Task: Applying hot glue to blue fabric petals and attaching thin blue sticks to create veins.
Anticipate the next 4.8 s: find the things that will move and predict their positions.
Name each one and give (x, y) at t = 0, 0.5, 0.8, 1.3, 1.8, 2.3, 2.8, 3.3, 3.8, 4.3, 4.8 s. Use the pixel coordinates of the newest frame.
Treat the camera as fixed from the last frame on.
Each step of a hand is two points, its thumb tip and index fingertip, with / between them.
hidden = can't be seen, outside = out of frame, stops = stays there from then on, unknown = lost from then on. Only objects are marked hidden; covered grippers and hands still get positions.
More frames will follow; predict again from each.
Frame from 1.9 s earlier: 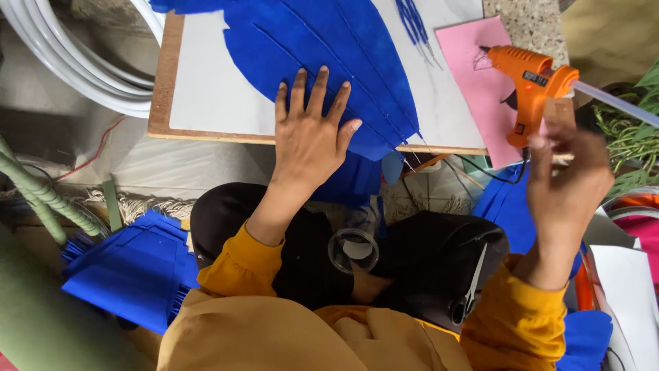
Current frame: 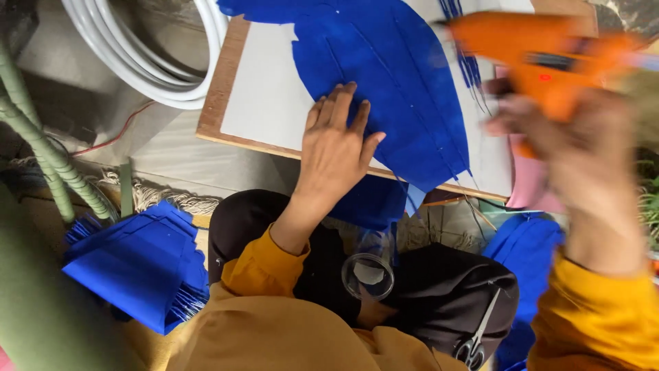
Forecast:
orange hot glue gun: (541, 60) (375, 24) (367, 26) (364, 27) (365, 27) (371, 27) (366, 26) (367, 18) outside (593, 122) (577, 128)
blue fabric petal: (383, 88) (369, 98) (367, 100) (367, 100) (368, 97) (369, 96) (368, 95) (371, 94) (378, 90) (383, 89) (384, 86)
thin blue stick: (343, 75) (334, 77) (333, 77) (334, 78) (336, 78) (336, 77) (338, 77) (339, 79) (340, 80) stops
right hand: (527, 104)/(522, 97) (370, 55)/(372, 56) (364, 55)/(370, 55) (362, 55)/(368, 50) (363, 55)/(370, 51) (363, 47)/(378, 62) (363, 45)/(377, 55) (364, 38)/(376, 50) (434, 29)/(411, 16) (577, 141)/(580, 143) (553, 148)/(574, 136)

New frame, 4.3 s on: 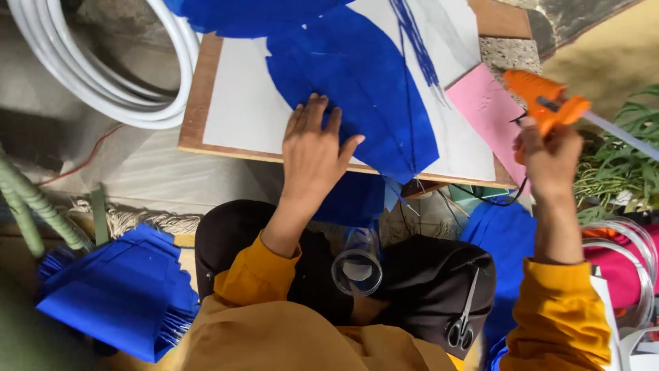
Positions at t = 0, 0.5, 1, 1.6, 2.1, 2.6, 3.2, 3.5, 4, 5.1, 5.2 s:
orange hot glue gun: (544, 103) (531, 110) (526, 113) stops
thin blue stick: (312, 91) (313, 87) (315, 87) (349, 119) (350, 116) (349, 115) (350, 115) (346, 114) (347, 111) (349, 123) (352, 119)
thin blue stick: (369, 101) (369, 101) (369, 101) (369, 101) (369, 101) (369, 101) (369, 101) (369, 101) (369, 101) (389, 106) (401, 101)
left hand: (362, 135)/(335, 111) (364, 133)/(336, 111) (365, 133)/(339, 108) (325, 98)/(306, 82) (326, 98)/(306, 77) (322, 101)/(307, 66) (325, 101)/(305, 67) (321, 105)/(309, 70) (322, 102)/(305, 62) (316, 101)/(306, 54) (316, 100)/(307, 53)
right hand: (533, 122)/(536, 124) (513, 130)/(529, 118) (498, 170)/(497, 164) (407, 180)/(405, 171) (409, 171)/(403, 164) (408, 171)/(401, 155) (407, 173)/(401, 158) (401, 170)/(394, 164) (404, 173)/(405, 157) (407, 146)/(419, 128) (422, 142)/(426, 126)

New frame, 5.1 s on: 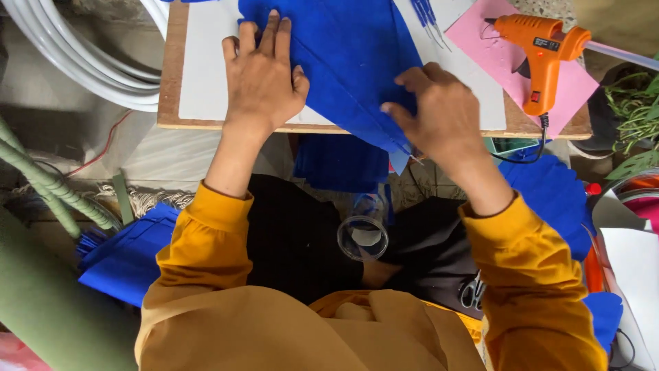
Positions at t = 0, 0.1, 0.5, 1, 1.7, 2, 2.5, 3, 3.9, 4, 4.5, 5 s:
thin blue stick: (335, 88) (338, 83) (346, 82) (348, 76) stops
thin blue stick: (376, 64) (389, 58) (421, 61) (436, 63) (425, 81) (459, 100) (474, 102) (366, 30) (394, 30) (407, 36) (422, 51) (422, 51)
thin blue stick: (398, 46) (406, 50) (425, 66) (442, 66) (440, 81) (440, 81) (440, 81) (440, 81) (403, 36) (406, 42) (416, 43) (416, 43)
left hand: (296, 68)/(279, 19) (297, 67)/(280, 18) (298, 65)/(282, 22) (296, 65)/(283, 23) (297, 65)/(283, 24) (296, 64)/(283, 23) (294, 63)/(282, 22) (295, 62)/(281, 21) (292, 65)/(273, 24) (293, 64)/(271, 26) (290, 62)/(274, 14) (288, 55)/(279, 14)
right hand: (396, 105)/(405, 82) (413, 98)/(415, 80) (451, 96)/(448, 79) (468, 120)/(453, 97) (445, 165)/(445, 149) (504, 152)/(506, 149) (588, 143)/(583, 142) (538, 148)/(553, 115) (421, 57)/(421, 47) (427, 56)/(425, 44) (406, 142)/(407, 112) (416, 151)/(414, 135)

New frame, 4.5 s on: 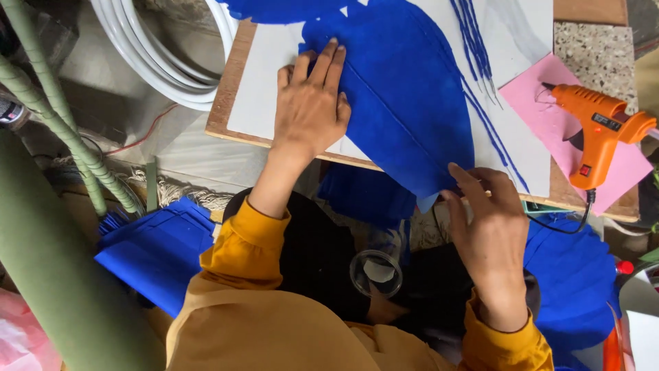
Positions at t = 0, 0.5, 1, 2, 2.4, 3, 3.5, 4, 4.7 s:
thin blue stick: (392, 115) (396, 117) (399, 110) (389, 108) (393, 100) (425, 61) (403, 104) (387, 108) (388, 108)
left hand: (342, 93)/(336, 47) (341, 87)/(340, 47) (343, 81)/(342, 43) (344, 84)/(331, 54) (344, 86)/(332, 63) (346, 87)/(333, 61) stops
right hand: (449, 194)/(455, 165) (457, 205)/(459, 189) (457, 196)/(472, 179) (457, 186)/(457, 171) (470, 174)/(465, 162) (546, 91)/(539, 88) (476, 174)/(474, 165) (457, 186)/(455, 171) (457, 186)/(453, 169)

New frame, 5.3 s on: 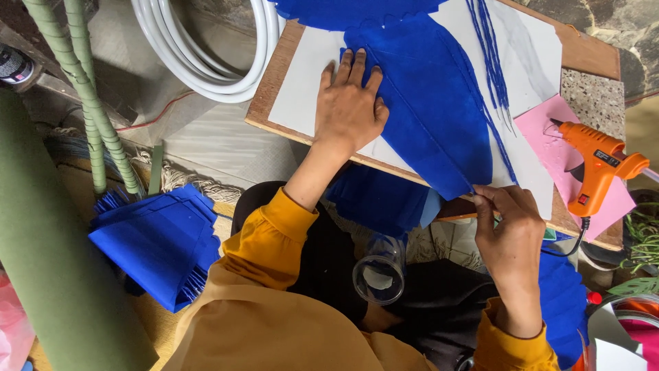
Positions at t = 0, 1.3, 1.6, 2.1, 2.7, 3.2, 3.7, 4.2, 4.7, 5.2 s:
blue fabric petal: (419, 104) (415, 101) (410, 96) (413, 93) (412, 95) (413, 94) (416, 92) (416, 93) (412, 91) (411, 87)
thin blue stick: (420, 123) (427, 130) (430, 125) (434, 125) (436, 124) (434, 123) (417, 116) (413, 114) (416, 116) (429, 116)
left hand: (378, 98)/(372, 68) (380, 96)/(384, 61) (376, 93)/(378, 59) (400, 99)/(380, 58) (400, 99)/(379, 59) (400, 98)/(379, 58) (397, 96)/(378, 57) (394, 93)/(375, 58) (387, 87)/(369, 57) (425, 152)/(409, 116)
right hand: (478, 201)/(477, 188) (472, 207)/(476, 195) (481, 212)/(486, 197) (477, 212)/(486, 200) (479, 212)/(482, 200) (476, 213)/(481, 200) (471, 216)/(479, 199) (495, 227)/(512, 212) (585, 206)/(625, 196) (571, 177)/(594, 176)

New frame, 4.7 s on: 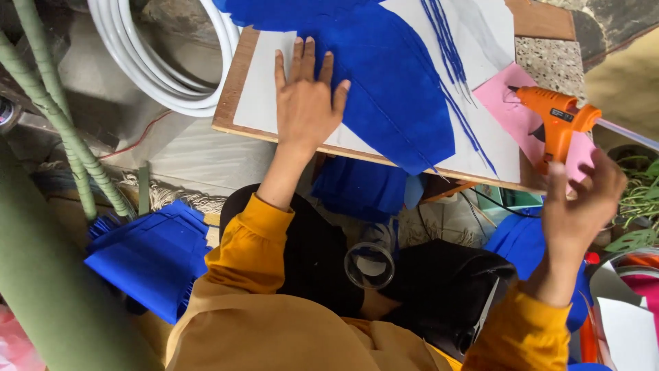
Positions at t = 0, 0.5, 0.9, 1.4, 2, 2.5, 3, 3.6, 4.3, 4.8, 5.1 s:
orange hot glue gun: (557, 117) (564, 113) (579, 118) (601, 113) (621, 112) outside (614, 54) (392, 17) (388, 15) stops
blue fabric petal: (379, 82) (376, 78) (383, 92) (366, 84) (379, 83) (384, 79) (382, 90) (363, 82) (370, 83) stops
thin blue stick: (375, 103) (382, 100) (394, 109) (385, 100) (385, 100) (386, 96) (382, 106) (356, 95) (347, 87) stops
left hand: (348, 81)/(327, 56) (390, 136)/(371, 105) (373, 135)/(371, 109) (360, 117)/(350, 95) (323, 26)/(321, 8) (385, 130)/(396, 125) (386, 138)/(385, 141) (360, 125)/(365, 123) (357, 115)/(352, 101) stops
right hand: (555, 166)/(590, 150) (544, 141)/(566, 137) (555, 144)/(561, 146) (570, 134)/(567, 123) (587, 129)/(583, 120) (649, 126)/(646, 107) (562, 94)/(552, 68) (379, 40)/(375, 42) (379, 38)/(384, 39) (377, 33)/(385, 36) (375, 34)/(386, 34)

